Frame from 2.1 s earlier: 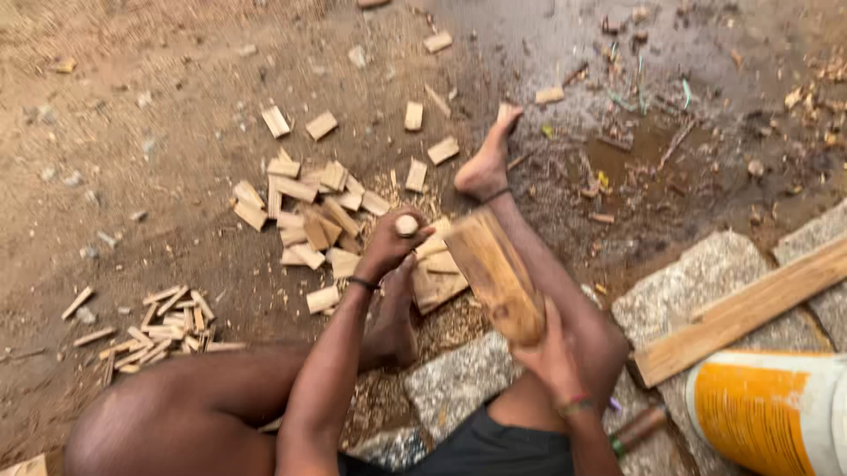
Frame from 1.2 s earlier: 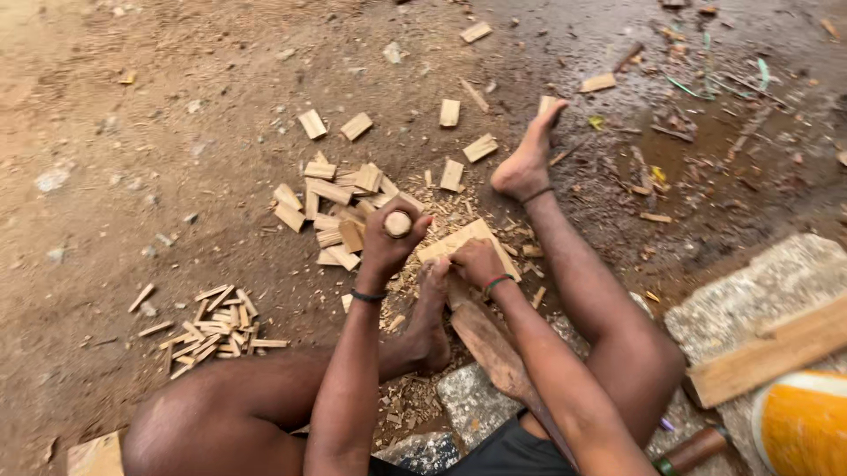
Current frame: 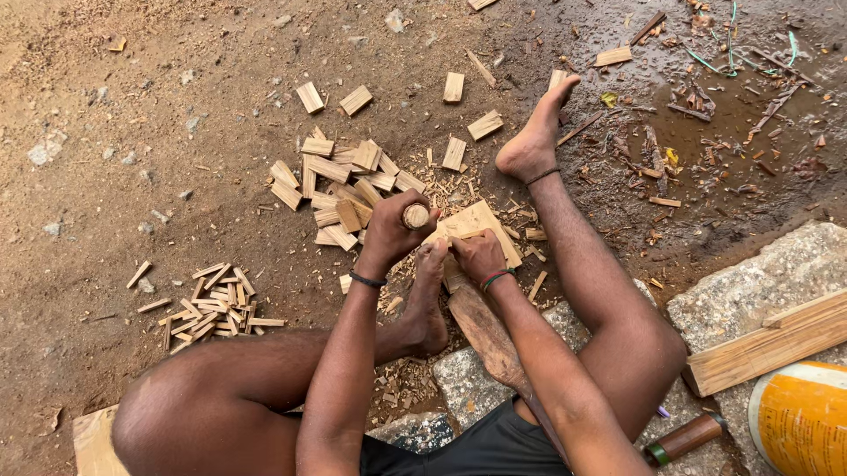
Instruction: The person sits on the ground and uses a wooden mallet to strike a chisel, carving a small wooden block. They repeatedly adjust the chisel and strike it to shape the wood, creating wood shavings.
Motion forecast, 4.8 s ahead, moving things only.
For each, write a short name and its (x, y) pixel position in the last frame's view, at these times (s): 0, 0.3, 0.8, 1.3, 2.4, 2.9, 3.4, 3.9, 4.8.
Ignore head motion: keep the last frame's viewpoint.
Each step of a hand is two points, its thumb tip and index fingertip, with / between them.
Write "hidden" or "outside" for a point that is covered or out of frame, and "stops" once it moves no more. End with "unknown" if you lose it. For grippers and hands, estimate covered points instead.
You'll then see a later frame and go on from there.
wooden-handled chisel: (416, 217) (421, 215) (456, 229) (469, 238) (464, 236) hidden hidden hidden (431, 183)
wooden mallet: (494, 346) (494, 346) (510, 359) (511, 352) (727, 317) (526, 260) (509, 266) (498, 274) (692, 412)
small wood block split into sticks: (451, 241) (472, 234) (480, 265) stops
left hand: (439, 213)/(425, 209) (444, 211)/(428, 206) (489, 236)/(474, 230) (493, 244)/(479, 238) (489, 246)/(473, 240) (486, 247)/(480, 223) (479, 247)/(473, 232) (460, 245)/(453, 232) (474, 190)/(456, 185)
right hand: (458, 245)/(452, 244) (476, 235)/(478, 223) (532, 433)/(550, 380) (526, 405)/(550, 382) (605, 376)/(635, 362) (555, 323)/(603, 297) (543, 315)/(587, 271) (553, 316)/(571, 288) (641, 445)/(647, 448)

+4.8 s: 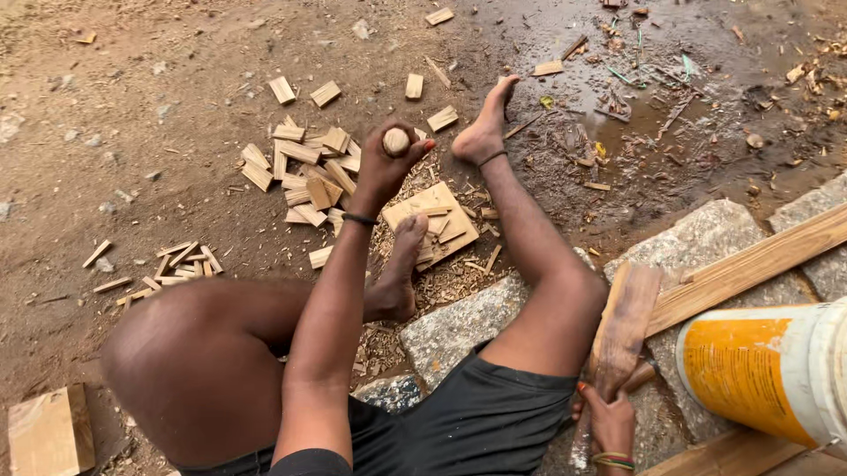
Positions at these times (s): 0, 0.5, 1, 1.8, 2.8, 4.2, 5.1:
wooden-handled chisel: (396, 143) (420, 149) (158, 164) (154, 221) (144, 237) (160, 219) (245, 145)
wooden mallet: (619, 344) (582, 403) hidden hidden hidden hidden (613, 340)
small wood block split into sticks: (346, 234) (346, 234) (346, 234) (346, 234) (346, 234) (335, 233) (444, 203)
left hand: (432, 148)/(417, 147) (444, 158)/(430, 139) (237, 157)/(224, 156) (170, 232)/(161, 212) (160, 248)/(153, 224) (182, 224)/(162, 211) (317, 134)/(304, 135)
right hand: (584, 385)/(588, 389) (582, 387)/(593, 387) (438, 240)/(450, 207) (439, 262)/(428, 223) (444, 255)/(450, 229) (305, 242)/(321, 226) (448, 215)/(448, 204)

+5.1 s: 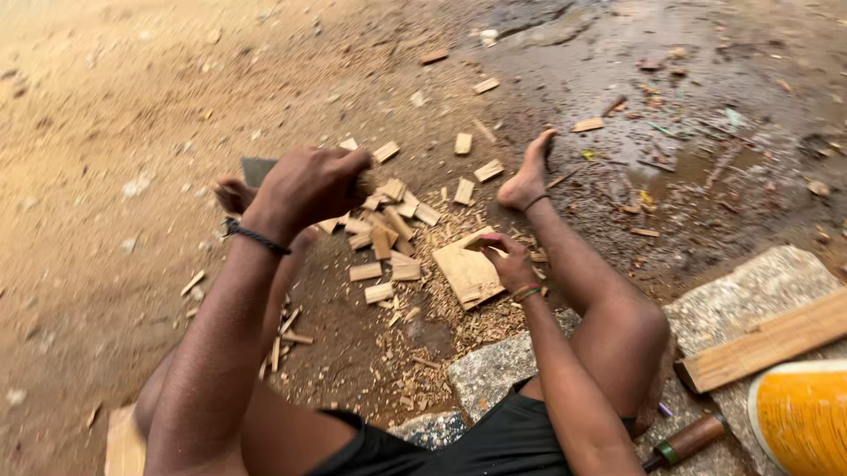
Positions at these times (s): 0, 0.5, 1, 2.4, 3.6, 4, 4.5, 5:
wooden-handled chisel: (307, 178) (394, 154) (365, 189) (460, 222) (462, 214) (475, 226) hidden hidden
wooden mallet: (654, 390) hidden hidden (653, 384) (698, 380) (765, 307) (529, 244) (517, 239)
small wood block split into sticks: (479, 241) (483, 263) (462, 262) hidden hidden hidden hidden hidden
left hand: (368, 171)/(357, 172) (457, 160)/(441, 164) (411, 191)/(403, 196) (483, 226)/(476, 220) (488, 231)/(474, 224) (496, 237)/(481, 233) (486, 249)/(481, 241) (484, 246)/(481, 236)
right hand: (483, 252)/(483, 242) (478, 263)/(477, 256) (469, 266)/(464, 258) (551, 132)/(555, 138) (563, 100)/(561, 105) (579, 260)/(610, 203) (539, 268)/(574, 211) (536, 264)/(556, 207)

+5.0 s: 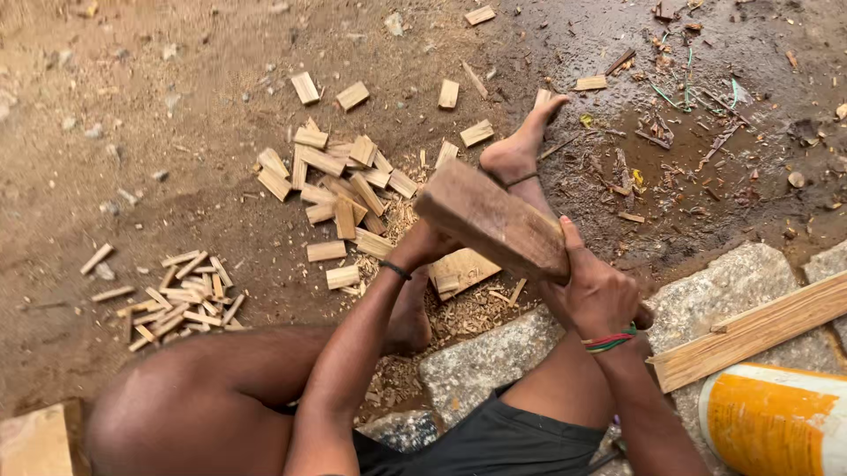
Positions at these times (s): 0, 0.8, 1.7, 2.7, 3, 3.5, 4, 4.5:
wooden-handled chisel: hidden (451, 235) hidden (457, 227) (483, 239) (470, 216) (441, 211) hidden
wooden mallet: (510, 231) (535, 222) (503, 246) (572, 250) (576, 248) (575, 253) (576, 235) (503, 240)
left hand: (472, 239)/(469, 225) (472, 248)/(461, 241) (466, 252)/(460, 233) (481, 239)/(465, 235) (495, 241)/(485, 234) (490, 233)/(476, 225) (467, 221)/(452, 219) (471, 239)/(465, 215)
right hand: (538, 276)/(569, 214) (544, 268)/(594, 215) (532, 301)/(557, 256) (550, 301)/(612, 266) (551, 301)/(616, 268) (545, 306)/(613, 271) (556, 292)/(626, 256) (538, 285)/(564, 225)

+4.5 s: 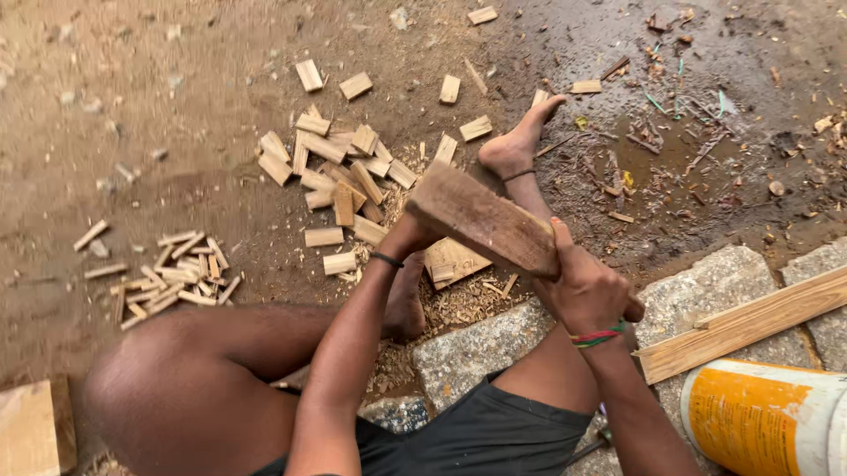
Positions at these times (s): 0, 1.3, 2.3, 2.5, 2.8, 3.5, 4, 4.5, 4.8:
wooden-handled chisel: hidden (379, 196) (384, 205) (391, 208) (396, 200) (438, 220) (433, 213) (421, 206) (432, 217)
wooden mallet: (500, 227) (505, 235) (511, 244) (511, 244) (511, 244) (505, 251) (500, 251) (516, 221) (637, 206)
small wood block split into sticks: hidden (442, 230) (423, 228) (424, 229) (425, 228) (451, 241) stops
left hand: (465, 229)/(461, 205) (413, 194)/(403, 196) (410, 202)/(398, 200) (413, 208)/(400, 204) (418, 194)/(404, 191) (464, 224)/(451, 219) (457, 224)/(445, 220) (448, 213)/(438, 213) (458, 224)/(446, 223)
right hand: (530, 276)/(559, 217) (508, 244)/(528, 233) (422, 236)/(415, 230) (421, 237)/(415, 229) (427, 236)/(420, 225) (511, 277)/(535, 272) (492, 297)/(516, 283) (504, 291)/(515, 277) (534, 290)/(561, 273)

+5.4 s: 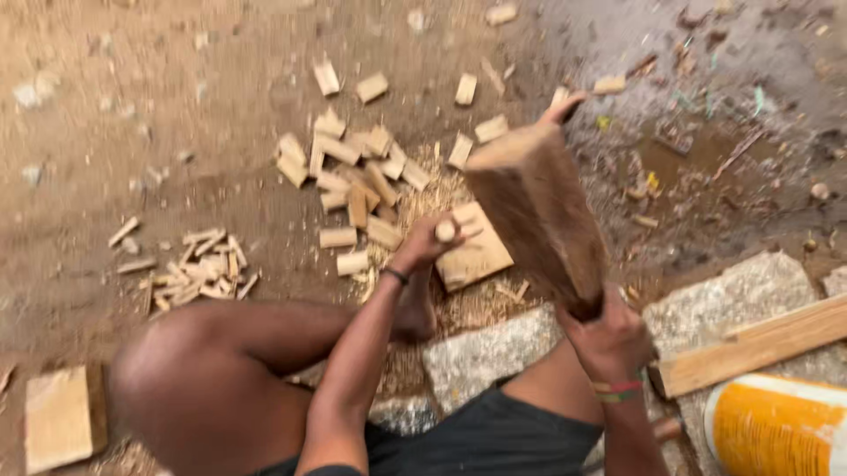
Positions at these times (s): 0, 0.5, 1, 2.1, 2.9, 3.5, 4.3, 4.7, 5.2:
wooden-handled chisel: (445, 231) (434, 196) (431, 191) (149, 109) (207, 170) (207, 171) (204, 162) (194, 148) (227, 118)
wooden mallet: (549, 231) (615, 360) (664, 380) hidden hidden hidden hidden hidden (669, 366)
small wood block split into sticks: (468, 234) (468, 234) (468, 234) (456, 223) (444, 225) (436, 230) hidden hidden hidden
small rectangular wood block: (352, 263) (352, 263) (352, 263) (352, 263) (352, 263) (352, 263) (340, 246) (389, 245) (498, 249)
left hand: (464, 235)/(455, 230) (467, 198)/(455, 196) (469, 192)/(449, 189) (235, 137)/(213, 116) (220, 185)/(212, 162) (216, 183)/(204, 165) (227, 174)/(203, 154) (215, 162)/(194, 136) (311, 119)/(291, 115)
right hand: (553, 301)/(598, 272) (574, 418)/(586, 418) (627, 407)/(616, 403) (462, 227)/(457, 199) (443, 241)/(461, 222) (424, 237)/(440, 245) (351, 255)/(345, 235) (390, 262)/(388, 241) (492, 258)/(487, 248)

